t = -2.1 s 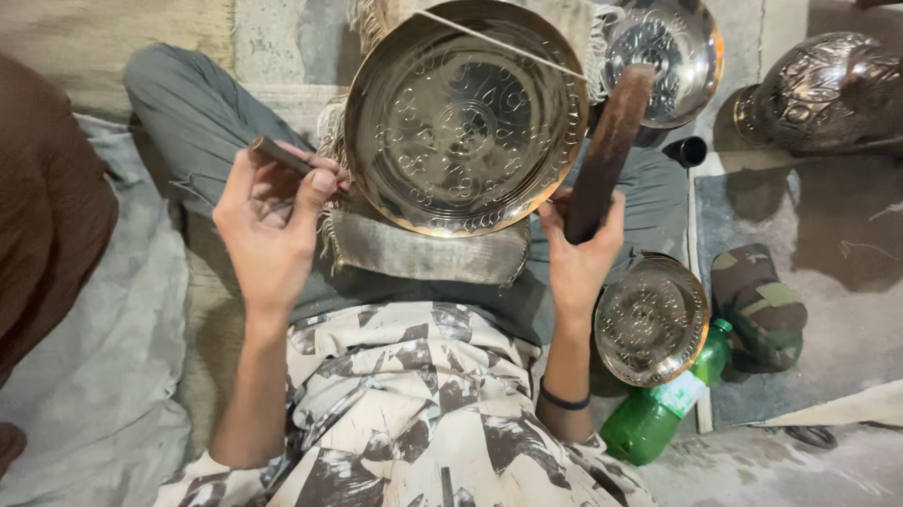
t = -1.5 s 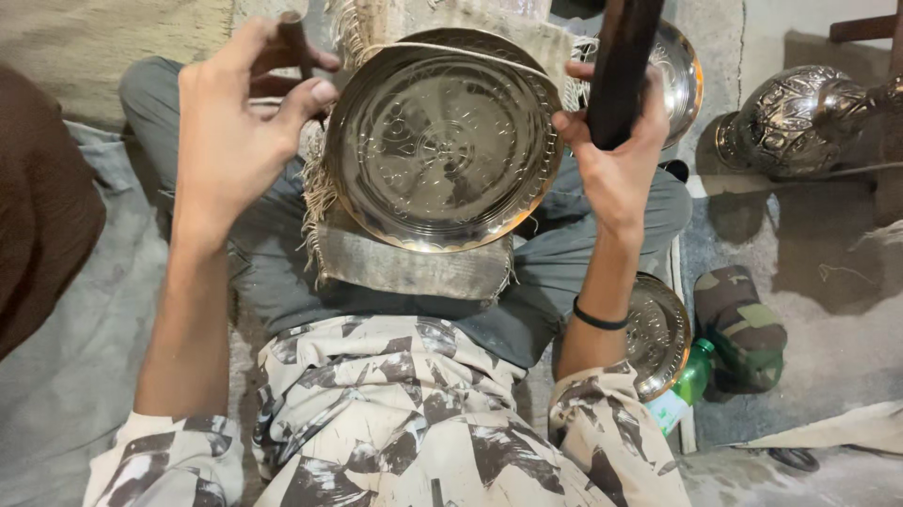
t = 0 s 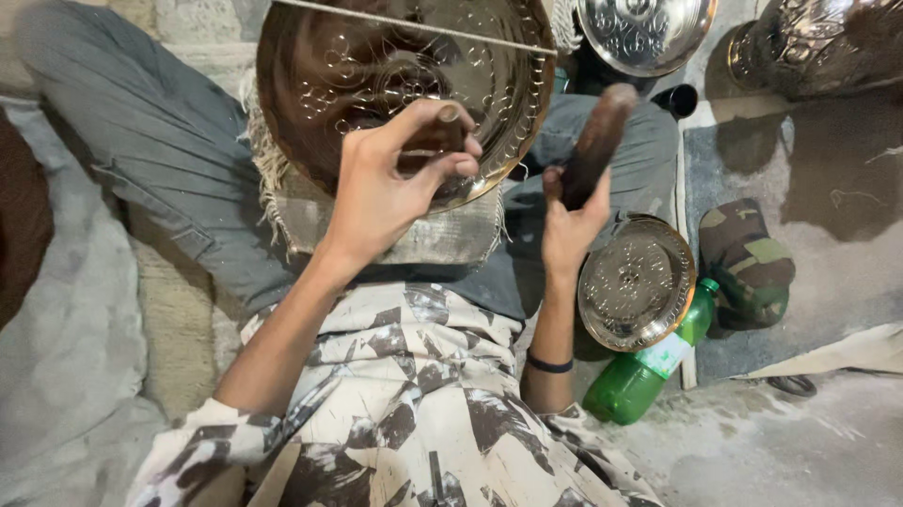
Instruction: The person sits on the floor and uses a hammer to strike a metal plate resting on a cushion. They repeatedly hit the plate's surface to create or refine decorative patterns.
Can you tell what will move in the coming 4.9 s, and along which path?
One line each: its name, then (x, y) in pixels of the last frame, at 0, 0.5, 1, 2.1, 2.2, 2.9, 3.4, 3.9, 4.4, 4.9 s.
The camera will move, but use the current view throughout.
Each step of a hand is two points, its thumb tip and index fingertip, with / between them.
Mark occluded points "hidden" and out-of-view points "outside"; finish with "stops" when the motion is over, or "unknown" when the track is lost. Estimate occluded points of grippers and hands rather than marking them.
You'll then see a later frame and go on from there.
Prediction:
small metal punch: (450, 132) (408, 198) (406, 172) (391, 172) (386, 177) (389, 163) (465, 158) (479, 160) (494, 167) (502, 172)
wooden striking stick with red tape: (595, 146) (546, 204) (529, 198) (529, 198) (529, 198) (501, 216) (639, 185) (670, 124) (659, 130) (609, 166)
left hand: (461, 148)/(467, 119) (433, 211)/(425, 189) (439, 192)/(425, 171) (421, 192)/(403, 170) (418, 197)/(400, 175) (417, 184)/(411, 158) (466, 180)/(469, 146) (472, 183)/(487, 142) (464, 187)/(506, 137) (470, 195)/(508, 164)
right hand: (549, 165)/(579, 149) (538, 222)/(562, 186) (446, 188)/(586, 144) (466, 228)/(550, 164) (464, 241)/(532, 166) (516, 214)/(523, 180) (618, 200)/(664, 165) (599, 144)/(606, 95) (601, 156)/(612, 95) (594, 158)/(628, 123)

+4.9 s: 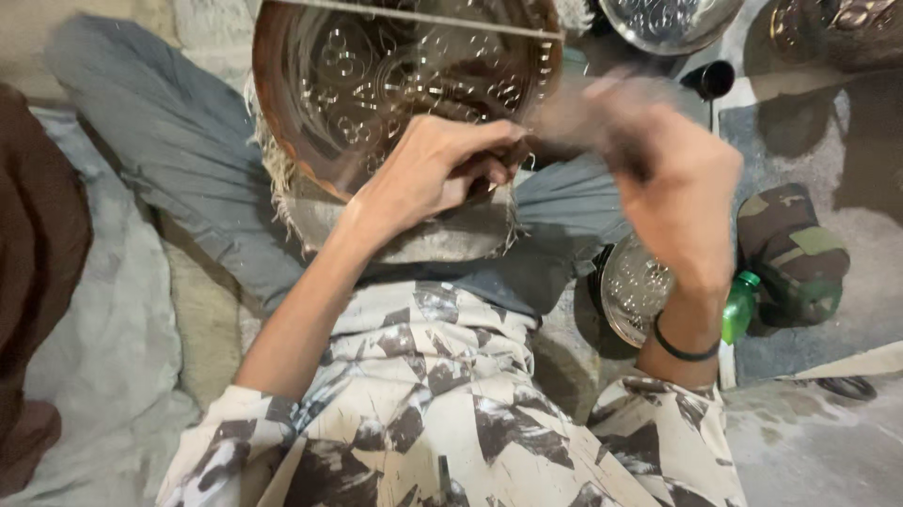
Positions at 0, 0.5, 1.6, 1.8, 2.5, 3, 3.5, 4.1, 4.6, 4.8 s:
small metal punch: (511, 149) (516, 160) (500, 114) (498, 115) (461, 101) (483, 102) (507, 115) (514, 136) (486, 94) (492, 100)
wooden striking stick with red tape: (600, 130) (582, 131) (694, 25) (708, 10) outside outside (596, 66) (660, 113) (665, 86) (695, 52)
left hand: (479, 174)/(516, 141) (465, 175)/(521, 147) (468, 142)/(504, 93) (473, 140)/(497, 97) (452, 128)/(459, 94) (466, 132)/(488, 90) (482, 139)/(502, 108) (465, 154)/(502, 132) (474, 116)/(498, 74) (472, 121)/(498, 80)
right hand: (603, 130)/(635, 92) (610, 159)/(605, 108) (633, 70)/(680, 18) (630, 65)/outside (622, 19)/outside (626, 48)/outside (630, 134)/(617, 54) (609, 133)/(634, 128) (581, 147)/(596, 135) (599, 123)/(616, 117)

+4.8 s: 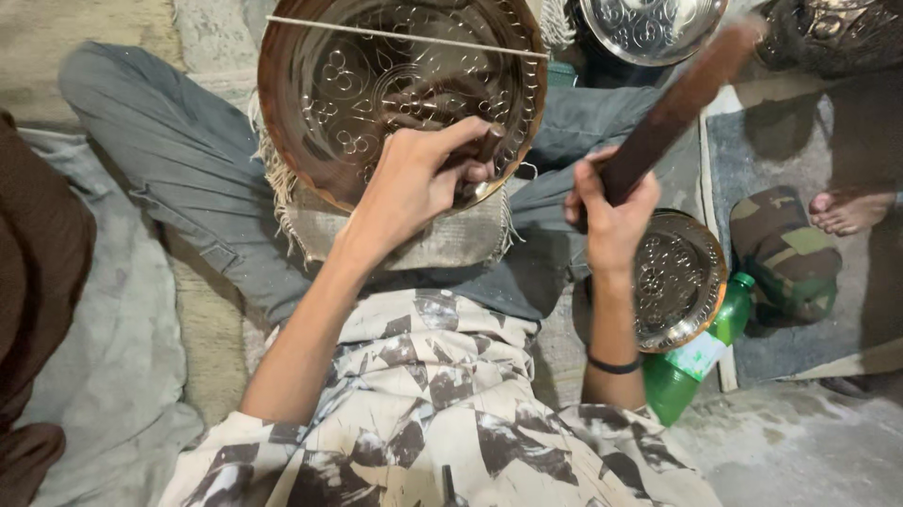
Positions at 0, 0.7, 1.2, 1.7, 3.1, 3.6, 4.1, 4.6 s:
small metal punch: (487, 148) (471, 148) (435, 158) (468, 153) (479, 155) (467, 153) (422, 154) (419, 161)
wooden striking stick with red tape: (674, 115) (600, 56) (464, 108) (496, 93) (696, 95) (582, 78) (493, 53) (497, 50)
left hand: (468, 167)/(492, 130) (452, 174)/(474, 135) (431, 174)/(439, 147) (460, 181)/(474, 149) (446, 178)/(474, 148) (433, 183)/(460, 137) (415, 179)/(429, 136) (413, 187)/(425, 151)
right hand: (589, 162)/(606, 156) (566, 124)/(591, 94) (546, 119)/(558, 72) (555, 125)/(580, 73) (600, 109)/(672, 80) (545, 130)/(576, 63) (525, 105)/(487, 26) (509, 94)/(473, 20)

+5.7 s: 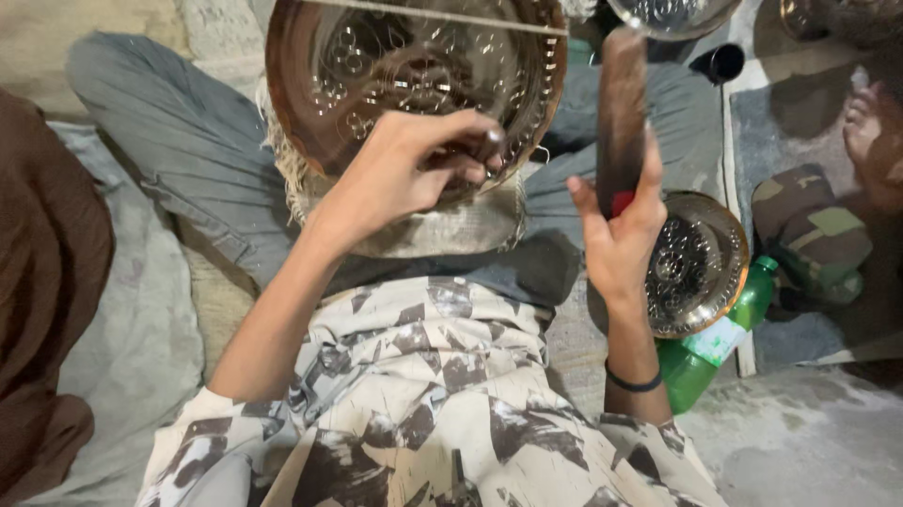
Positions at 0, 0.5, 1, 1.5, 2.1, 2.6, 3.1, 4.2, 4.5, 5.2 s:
small metal punch: (487, 148) (485, 139) (468, 145) (416, 148) (449, 145) (489, 162) (490, 148) (428, 141) (409, 153) (466, 147)
wooden striking stick with red tape: (621, 124) (620, 85) (503, 103) (419, 39) (477, 97) (609, 104) (615, 101) (426, 94) (440, 12) (572, 62)
left hand: (458, 168)/(498, 131) (463, 162)/(486, 128) (439, 169)/(471, 130) (419, 169)/(431, 131) (426, 172)/(457, 130) (454, 186)/(485, 154) (469, 170)/(485, 140) (415, 162)/(435, 130) (414, 169)/(416, 143) (452, 169)/(475, 138)
right hand: (574, 180)/(645, 126) (587, 134)/(652, 76) (556, 138)/(543, 53) (532, 89)/(447, 17) (556, 127)/(513, 46) (565, 169)/(604, 102) (571, 192)/(632, 105) (517, 122)/(457, 52) (522, 100)/(446, 33) (558, 161)/(572, 91)

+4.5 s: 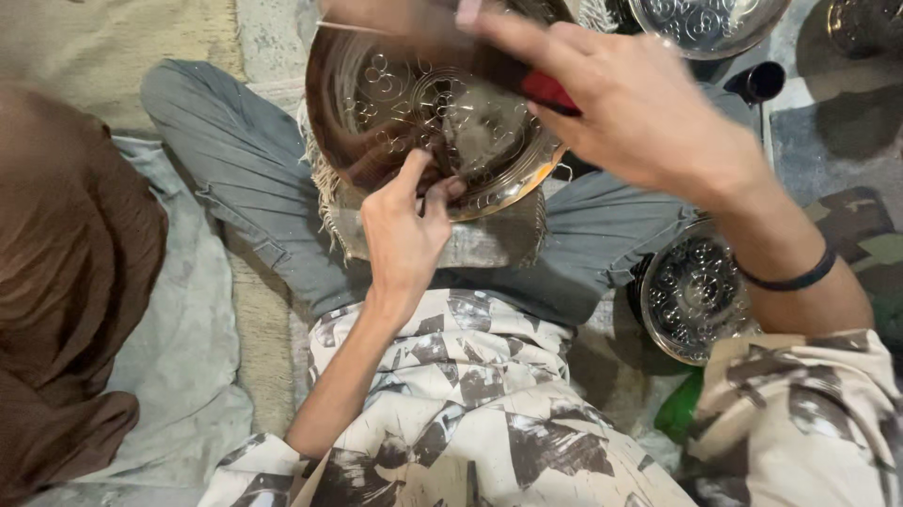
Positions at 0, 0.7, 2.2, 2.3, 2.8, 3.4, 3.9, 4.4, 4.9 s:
small metal punch: (430, 173) (486, 168) (478, 167) (471, 162) (441, 164) (411, 183) (444, 158) (466, 159) (479, 167)
wooden striking stick with red tape: (459, 45) (591, 89) (570, 85) (499, 89) (441, 95) (395, 56) (485, 81) (689, 74) (522, 147)
left hand: (435, 189)/(438, 164) (472, 189)/(495, 160) (450, 185)/(478, 156) (451, 186)/(474, 157) (425, 186)/(443, 150) (427, 188)/(418, 164) (424, 187)/(440, 144) (452, 177)/(459, 156) (465, 187)/(484, 157)
right hand: (538, 125)/(463, 65) (576, 183)/(590, 117) (578, 164)/(591, 108) (565, 167)/(573, 116) (531, 150)/(476, 92) (502, 112)/(417, 70) (538, 153)/(525, 56) (609, 124)/(721, 30) (576, 189)/(587, 151)

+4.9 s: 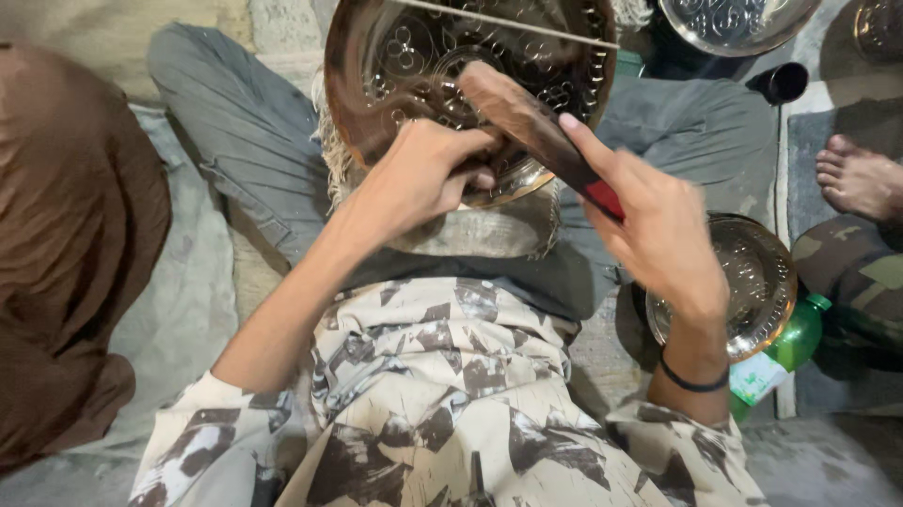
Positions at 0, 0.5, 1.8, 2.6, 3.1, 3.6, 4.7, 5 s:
small metal punch: (494, 156) (505, 175) (464, 152) (268, 105) outside (507, 146) (529, 148) (540, 167)
wooden striking stick with red tape: (539, 138) (552, 175) (494, 122) (672, 57) (673, 13) (713, 102) (566, 113) (632, 128)
white string: (494, 21) (494, 21) (494, 21) (494, 21) outside outside stops
left hand: (478, 176)/(499, 146) (468, 189)/(498, 170) (443, 166)/(470, 144) (304, 109)/(286, 104) (306, 17)/outside (499, 165)/(513, 127) (499, 169)/(535, 143) (495, 178)/(539, 158)
right hand: (590, 184)/(604, 147) (586, 223)/(626, 162) (564, 165)/(552, 109) (607, 139)/(648, 96) (593, 66)/(646, 10) (624, 165)/(666, 141) (611, 174)/(606, 91) (616, 187)/(664, 129)

